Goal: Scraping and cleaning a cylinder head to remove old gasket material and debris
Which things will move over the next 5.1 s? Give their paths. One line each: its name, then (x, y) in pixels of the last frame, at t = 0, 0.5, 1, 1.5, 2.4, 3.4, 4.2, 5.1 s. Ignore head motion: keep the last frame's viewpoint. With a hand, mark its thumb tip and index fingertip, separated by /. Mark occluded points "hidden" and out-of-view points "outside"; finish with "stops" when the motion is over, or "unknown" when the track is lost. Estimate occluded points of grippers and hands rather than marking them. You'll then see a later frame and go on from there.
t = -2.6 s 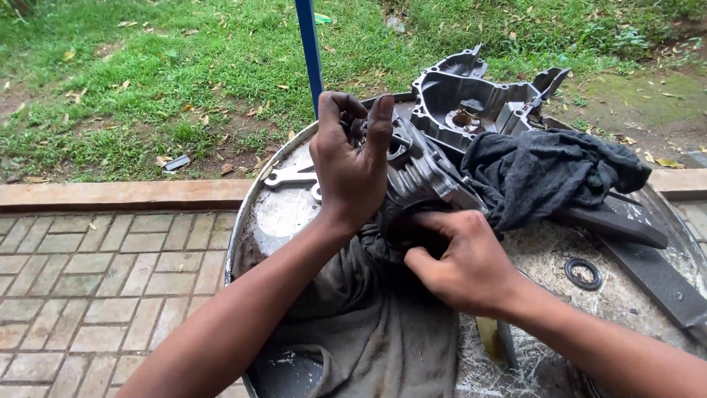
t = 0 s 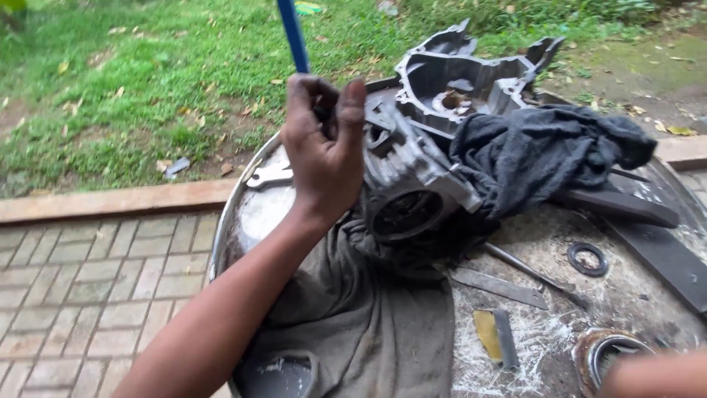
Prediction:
finned metal cylinder head: (407, 182) (406, 178) (407, 186) (406, 183) (406, 177) (400, 181) (392, 188) (394, 187)
left hand: (358, 88)/(339, 105) (364, 95)/(337, 106) (384, 107)/(346, 113) (377, 98)/(343, 110) (380, 106)/(340, 115) (394, 131)/(359, 136) (395, 135)/(383, 144) (406, 143)/(383, 160)
right hand: outside (406, 267)/(417, 252) (403, 259)/(395, 250) (401, 252)/(396, 247) (416, 245)/(436, 234) (462, 237)/(442, 205) (440, 216)/(418, 181) (461, 224)/(423, 197)

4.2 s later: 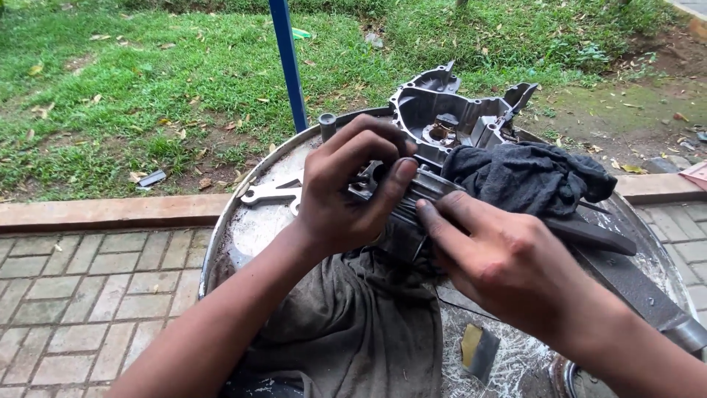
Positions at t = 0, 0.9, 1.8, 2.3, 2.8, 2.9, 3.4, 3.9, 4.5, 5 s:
finned metal cylinder head: (407, 210) (407, 210) (416, 213) (420, 216) (419, 219) (420, 215) (417, 213) (421, 213) (415, 212) (414, 220)
left hand: (411, 163)/(398, 170) (419, 170)/(397, 185) (426, 172)/(401, 187) (431, 175)/(407, 190) (431, 172)/(405, 186) (425, 166)/(399, 182) (422, 156)/(397, 173) (424, 152)/(399, 168) (422, 154)/(397, 173) (434, 162)/(408, 178)
right hand: (442, 237)/(424, 204) (462, 246)/(428, 220) (473, 260)/(437, 226) (473, 264)/(435, 225) (476, 249)/(421, 211) (489, 259)/(434, 214) (475, 249)/(429, 210) (479, 240)/(431, 205) (480, 251)/(435, 209) (484, 250)/(432, 212)

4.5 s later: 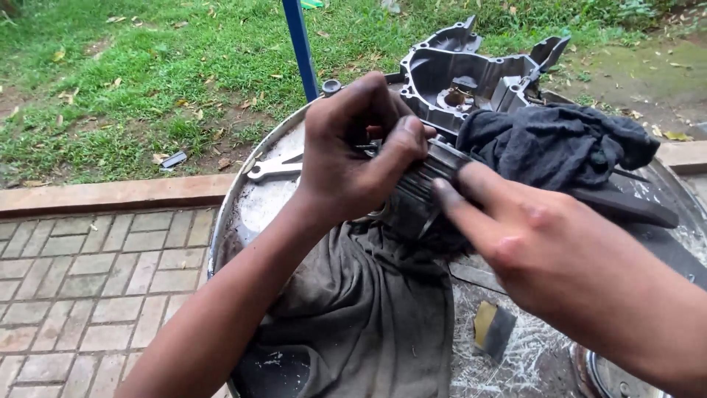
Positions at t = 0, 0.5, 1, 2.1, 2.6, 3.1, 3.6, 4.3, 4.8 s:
finned metal cylinder head: (411, 184) (411, 192) (422, 192) (426, 174) (411, 175) (391, 183) (396, 186) (406, 180) (407, 183)
thin metal rod tool: hidden hidden (479, 247) (463, 199) hidden hidden hidden hidden hidden
left hand: (419, 117)/(390, 139) (432, 125)/(403, 145) (428, 151)/(398, 167) (383, 149)/(402, 172) (412, 161)/(401, 173) (416, 166)/(405, 176) (409, 147)/(401, 158) (409, 133)/(402, 146) (410, 132)/(401, 142)
right hand: (489, 226)/(438, 181) (493, 224)/(435, 184) (530, 272)/(485, 246) (497, 240)/(475, 200) (475, 241)/(451, 207) (458, 229)/(428, 199) (464, 223)/(436, 195) (472, 222)/(444, 192) (467, 215)/(442, 194)

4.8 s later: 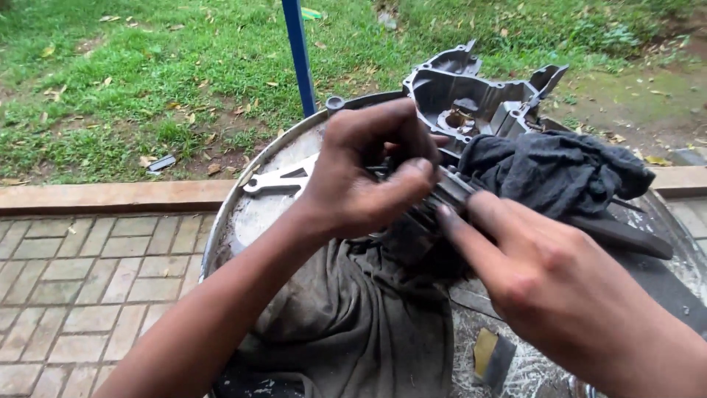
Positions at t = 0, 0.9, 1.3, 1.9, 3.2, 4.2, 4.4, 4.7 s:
left hand: (425, 158)/(415, 168) (435, 160)/(421, 169) (434, 173)/(433, 183) (423, 187)/(402, 198) (429, 176)/(418, 181) (433, 171)/(433, 176) (436, 168)/(437, 172) (439, 168)/(437, 171)
right hand: (475, 243)/(450, 220) (482, 231)/(445, 211) (528, 273)/(465, 231) (529, 276)/(487, 243) (470, 234)/(440, 202) (487, 233)/(456, 214) (501, 242)/(459, 212) (491, 239)/(450, 196)

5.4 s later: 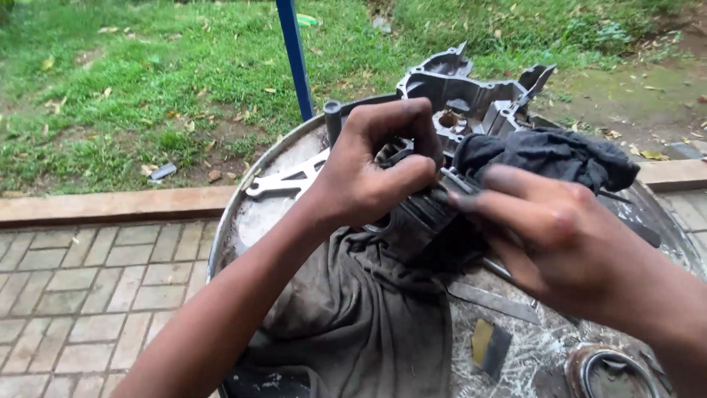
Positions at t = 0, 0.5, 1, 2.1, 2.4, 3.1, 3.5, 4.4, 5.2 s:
thin metal rod tool: hidden (472, 214) hidden hidden (445, 228) hidden hidden hidden hidden
left hand: (430, 165)/(429, 168) (420, 162)/(423, 169) (428, 171)/(425, 176) (432, 171)/(431, 174) (403, 178)/(408, 174) (421, 197)/(412, 194) (426, 192)/(423, 193) (431, 175)/(428, 176) (429, 169)/(430, 174)
right hand: (478, 227)/(450, 203) (502, 249)/(474, 211) (454, 228)/(435, 221) (464, 231)/(437, 205) (486, 261)/(452, 227) (436, 253)/(422, 236) (453, 260)/(416, 219) (471, 248)/(438, 224) (481, 254)/(455, 228)

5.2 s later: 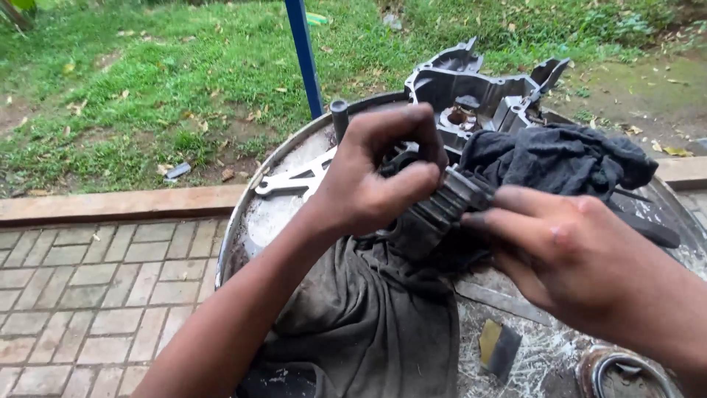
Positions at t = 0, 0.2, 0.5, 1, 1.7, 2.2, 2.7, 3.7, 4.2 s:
finned metal cylinder head: (429, 206) (428, 207) (432, 204) (419, 196) (422, 202) (414, 199) (417, 200) (423, 215) (430, 204)
left hand: (433, 169)/(435, 174) (428, 174)/(427, 179) (431, 175)/(429, 181) (422, 171)/(418, 174) (425, 170)/(420, 171) (431, 171)/(429, 169) (437, 168)/(434, 167) (444, 169)/(444, 169) (442, 164)/(440, 163)
right hand: (489, 255)/(463, 229) (495, 268)/(462, 230) (457, 250)/(445, 230) (446, 253)/(430, 233) (471, 256)/(442, 230) (462, 248)/(435, 235) (469, 247)/(442, 228) (477, 242)/(440, 227) (467, 242)/(439, 229)

